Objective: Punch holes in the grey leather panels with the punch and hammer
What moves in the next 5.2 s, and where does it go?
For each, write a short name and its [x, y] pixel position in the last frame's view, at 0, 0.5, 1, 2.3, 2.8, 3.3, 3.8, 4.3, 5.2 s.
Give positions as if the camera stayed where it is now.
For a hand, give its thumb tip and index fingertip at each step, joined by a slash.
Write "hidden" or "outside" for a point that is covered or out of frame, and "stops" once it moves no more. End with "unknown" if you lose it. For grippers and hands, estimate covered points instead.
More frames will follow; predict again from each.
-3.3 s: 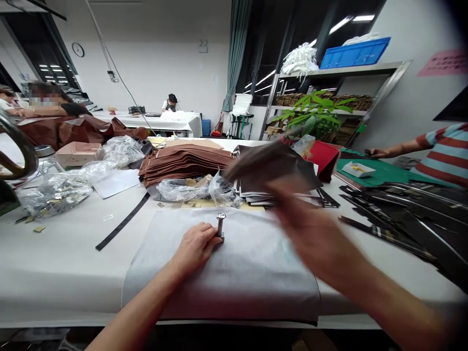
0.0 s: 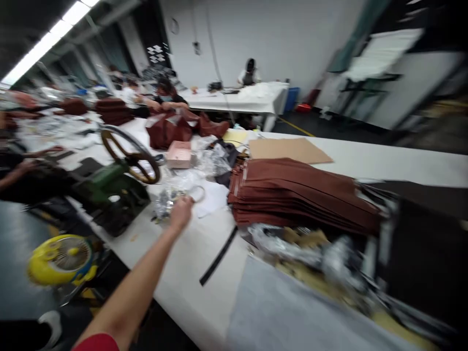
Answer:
grey leather panel: [307, 317] outside outside outside stops
yellow template board: [344, 288] [344, 288] [344, 288] [341, 338] stops
thin tape ring: [196, 194] [185, 162] stops
left hand: [191, 203]/[193, 202] [269, 297]/[275, 285] [367, 332]/[359, 334] [303, 339]/[299, 330] [324, 350]/[312, 339] outside [320, 326]/[325, 308] outside outside/[341, 332]

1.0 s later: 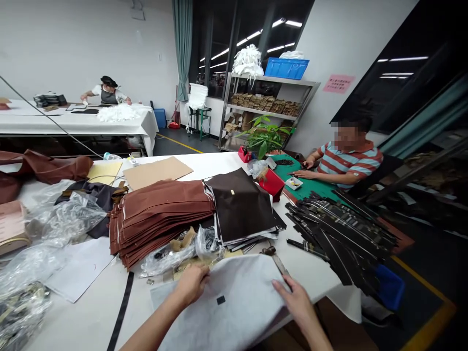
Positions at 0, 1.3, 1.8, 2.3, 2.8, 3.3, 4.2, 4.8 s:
grey leather panel: [223, 307] [236, 205] stops
yellow template board: [189, 266] [213, 284] [213, 285] [213, 285] [213, 285] [213, 285] [213, 285] [211, 293]
left hand: [209, 277]/[207, 281] [195, 313]/[195, 308] [208, 303]/[204, 303] [220, 298]/[216, 298] [195, 297]/[198, 280] [209, 332]/[212, 308] [217, 319]/[211, 283] [178, 338]/[179, 314]
right hand: [277, 278]/[278, 277] [228, 282]/[224, 278] [229, 290]/[229, 286] [233, 286]/[229, 273] [221, 293]/[222, 295] [228, 296]/[233, 297] [211, 309]/[208, 285] [229, 295]/[227, 280]

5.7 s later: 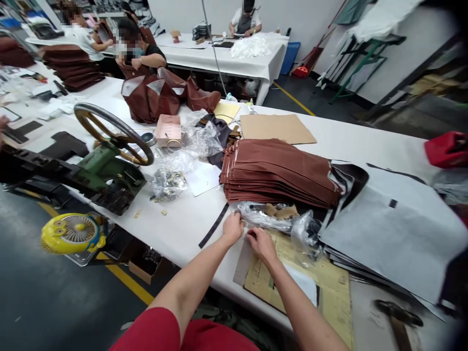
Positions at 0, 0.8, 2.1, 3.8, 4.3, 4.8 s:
stack of brown leather panels: [282, 175] [282, 175] [282, 175] [276, 171] [274, 169] [284, 166]
long clear plastic bag: [276, 219] [274, 221] [267, 217] stops
left hand: [240, 220]/[236, 216] [247, 210]/[243, 203] [179, 186]/[170, 179] [235, 165]/[233, 168] [234, 167]/[228, 172] [235, 164]/[229, 164]
right hand: [244, 235]/[244, 235] [260, 222]/[262, 219] [282, 323]/[277, 319] [318, 186]/[315, 190] [314, 177]/[311, 179] unknown

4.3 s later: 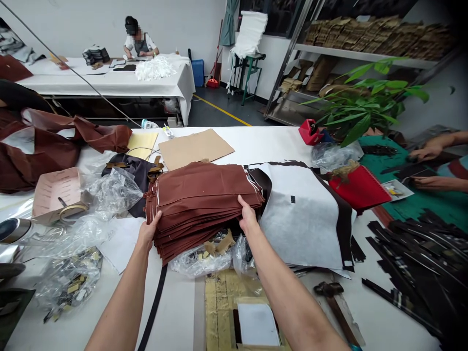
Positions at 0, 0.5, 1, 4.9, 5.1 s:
stack of brown leather panels: [201, 205] [211, 196] [223, 221] [216, 217] [216, 217]
left hand: [162, 213]/[160, 218] [158, 214]/[156, 212] [206, 244]/[193, 218] outside outside

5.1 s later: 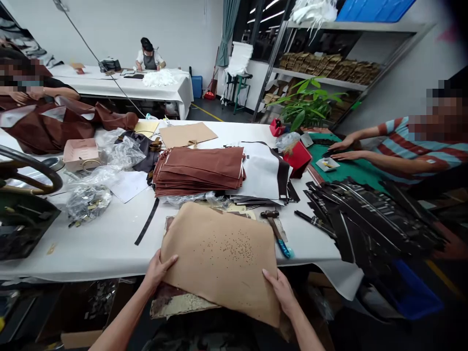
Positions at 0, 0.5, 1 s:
perforated cardboard sheet with pad: [221, 258] [226, 234] [223, 240]
left hand: [178, 252]/[172, 247] [184, 228]/[178, 227] [172, 254]/[169, 252]
right hand: [265, 268]/[263, 265] [265, 245]/[265, 246] [266, 240]/[268, 243]

